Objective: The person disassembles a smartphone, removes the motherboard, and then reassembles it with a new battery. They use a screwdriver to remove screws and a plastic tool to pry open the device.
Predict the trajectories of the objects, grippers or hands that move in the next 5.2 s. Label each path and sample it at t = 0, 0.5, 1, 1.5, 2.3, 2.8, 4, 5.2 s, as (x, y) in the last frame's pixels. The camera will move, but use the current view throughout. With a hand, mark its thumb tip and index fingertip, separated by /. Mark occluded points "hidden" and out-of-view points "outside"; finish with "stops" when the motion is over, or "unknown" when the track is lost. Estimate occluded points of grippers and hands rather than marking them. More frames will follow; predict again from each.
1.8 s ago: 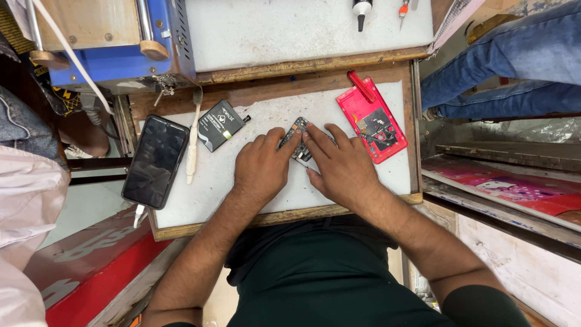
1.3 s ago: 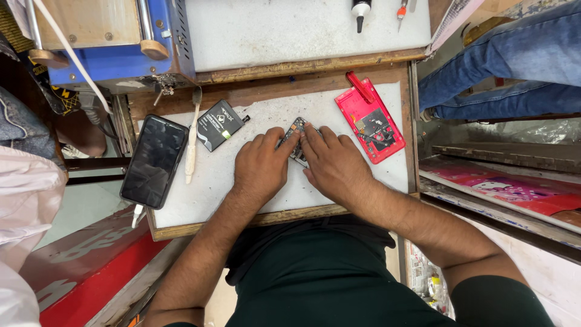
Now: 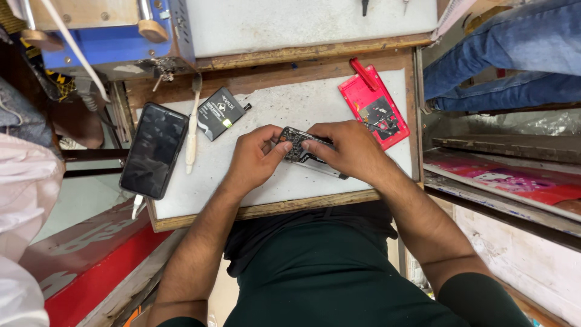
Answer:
opened smartphone chassis: (314, 154) (308, 150) (301, 161) (291, 158) (297, 139) stops
phone motherboard: (292, 143) (293, 124) (303, 132) (304, 131) (311, 119) (311, 119) (316, 125) (317, 124)
left hand: (290, 144)/(291, 139) (287, 137)/(291, 137) (294, 139)/(295, 138) (295, 133)/(295, 124) (301, 162)/(293, 119) (289, 148)/(299, 123) (305, 166)/(309, 137) (281, 134)/(284, 125)
right hand: (306, 147)/(309, 141) (310, 129)/(305, 135) (312, 131)/(306, 134) (317, 126)/(308, 136) (309, 161)/(306, 133) (314, 155)/(306, 134) (353, 137)/(347, 126) (379, 111)/(380, 100)

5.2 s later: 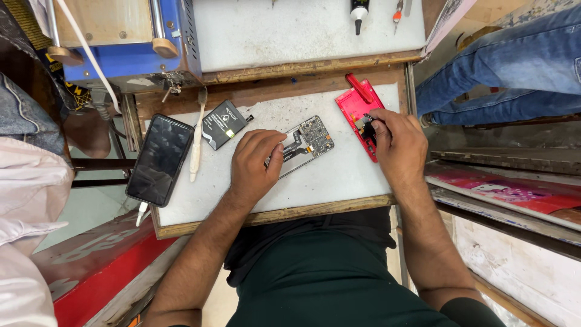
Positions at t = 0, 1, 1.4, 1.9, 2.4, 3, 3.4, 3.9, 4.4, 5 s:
phone motherboard: (316, 134) (310, 122) (310, 122) (310, 122) (310, 122) (310, 122) (307, 119) (306, 119) (300, 120) (301, 120)
black phone battery: (223, 124) (232, 120) (304, 138) (381, 120) (373, 115) stops
black smartphone: (160, 159) (160, 159) (160, 159) (148, 162) (160, 146) (152, 153) stops
white toothbrush: (198, 136) (198, 136) (198, 136) (201, 119) (189, 128) stops
left hand: (282, 144)/(284, 135) (238, 141)/(226, 105) (300, 159)/(292, 131) (208, 140)/(197, 125) (179, 176)/(151, 146) (276, 182)/(269, 153) (295, 167)/(294, 139) (295, 156)/(290, 130) (287, 139)/(280, 105) (285, 125)/(287, 110)
right hand: (374, 123)/(375, 112) (374, 121)/(378, 106) (318, 160)/(313, 137) (389, 127)/(397, 101) (392, 124)/(400, 107) (324, 150)/(319, 140) (326, 147)/(324, 121) (327, 148)/(329, 122) (316, 154)/(315, 130) (316, 153)/(319, 127)

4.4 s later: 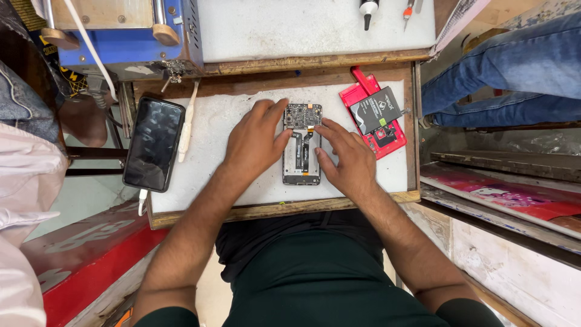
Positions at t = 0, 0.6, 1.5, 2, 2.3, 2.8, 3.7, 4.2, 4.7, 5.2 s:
left hand: (288, 134)/(283, 100) (286, 120)/(289, 105) (293, 118)/(295, 100) (291, 121)/(297, 102) (292, 121)/(295, 102) (295, 120)/(297, 102) (295, 120)/(297, 102) (293, 121)/(296, 103) stops
right hand: (317, 152)/(317, 127) (318, 150)/(321, 123) (315, 136)/(317, 124) (322, 130)/(328, 110) (318, 134)/(319, 127) (313, 134)/(317, 127) (307, 136)/(306, 126) (297, 134)/(298, 124) (296, 132)/(298, 122) (297, 135)/(293, 124)

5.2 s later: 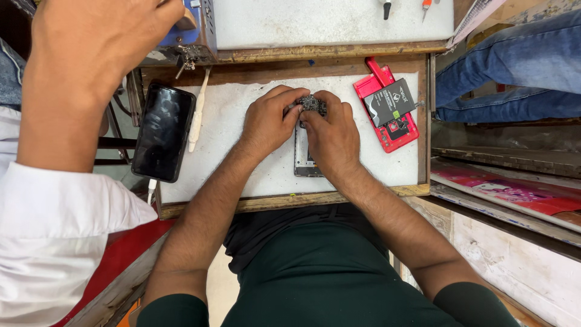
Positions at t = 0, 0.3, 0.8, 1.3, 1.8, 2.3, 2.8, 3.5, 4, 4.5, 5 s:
left hand: (300, 108)/(307, 93) (300, 108)/(306, 93) (299, 109)/(307, 92) (305, 127)/(299, 96) (299, 124)/(296, 112) (296, 118)/(302, 93) (299, 118)/(304, 99) (301, 113)/(300, 102) (303, 116)/(301, 104) (288, 120)/(295, 104) (291, 119)/(295, 103)
right hand: (306, 126)/(303, 115) (306, 122)/(303, 114) (320, 121)/(320, 99) (318, 123)/(319, 96) (317, 124)/(319, 102) (317, 123)/(321, 105) (319, 123)/(319, 108) (318, 126)/(318, 109) (320, 126)/(318, 114) (317, 128)/(311, 117) (316, 133)/(311, 118)

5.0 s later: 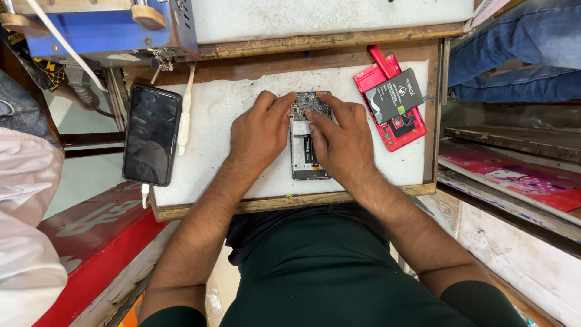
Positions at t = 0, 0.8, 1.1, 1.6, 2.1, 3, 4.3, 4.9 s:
opened smartphone chassis: (307, 142) (307, 142) (307, 142) (307, 142) (307, 142) (315, 122) (301, 115) (301, 115)
phone motherboard: (310, 104) (307, 103) (308, 102) (308, 104) (312, 104) (327, 102) stops
black phone battery: (394, 96) (394, 96) (394, 96) (394, 96) (394, 96) (394, 96) (312, 144) (273, 140)
left hand: (288, 113)/(291, 95) (294, 118)/(292, 114) (296, 115)/(287, 114) (298, 117)/(288, 116) (299, 116)/(285, 114) (313, 148)/(327, 106) (309, 170)/(307, 141) (238, 138)/(280, 127)
right hand: (314, 128)/(308, 112) (317, 135)/(307, 111) (319, 136)/(309, 112) (322, 136)/(309, 113) (327, 136)/(319, 116) (395, 121)/(399, 107) (330, 130)/(339, 108) (337, 130)/(325, 125)

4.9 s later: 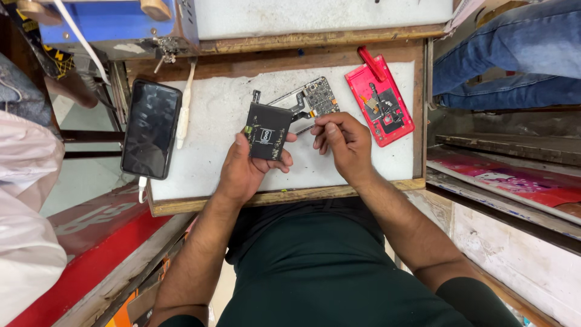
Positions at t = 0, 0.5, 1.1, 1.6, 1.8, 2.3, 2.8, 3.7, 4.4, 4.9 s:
black phone battery: (269, 132) (255, 112) (290, 112) (292, 112) (292, 111) (292, 112) (292, 113) (291, 114) (291, 110) (290, 109)
left hand: (236, 132)/(276, 123) (266, 140)/(252, 103) (291, 140)/(290, 110) (296, 141)/(297, 117) (299, 137)/(299, 115) (296, 133)/(306, 117) (294, 136)/(313, 121) (304, 138)/(313, 120) (313, 140)/(316, 110) (309, 138)/(316, 109)
right hand: (330, 126)/(319, 122) (350, 117)/(344, 108) (331, 124)/(322, 108) (332, 126)/(324, 111) (339, 127)/(329, 114) (335, 137)/(324, 119) (336, 136)/(327, 117) (332, 130)/(325, 108) (387, 110)/(375, 90) (391, 116)/(395, 104)

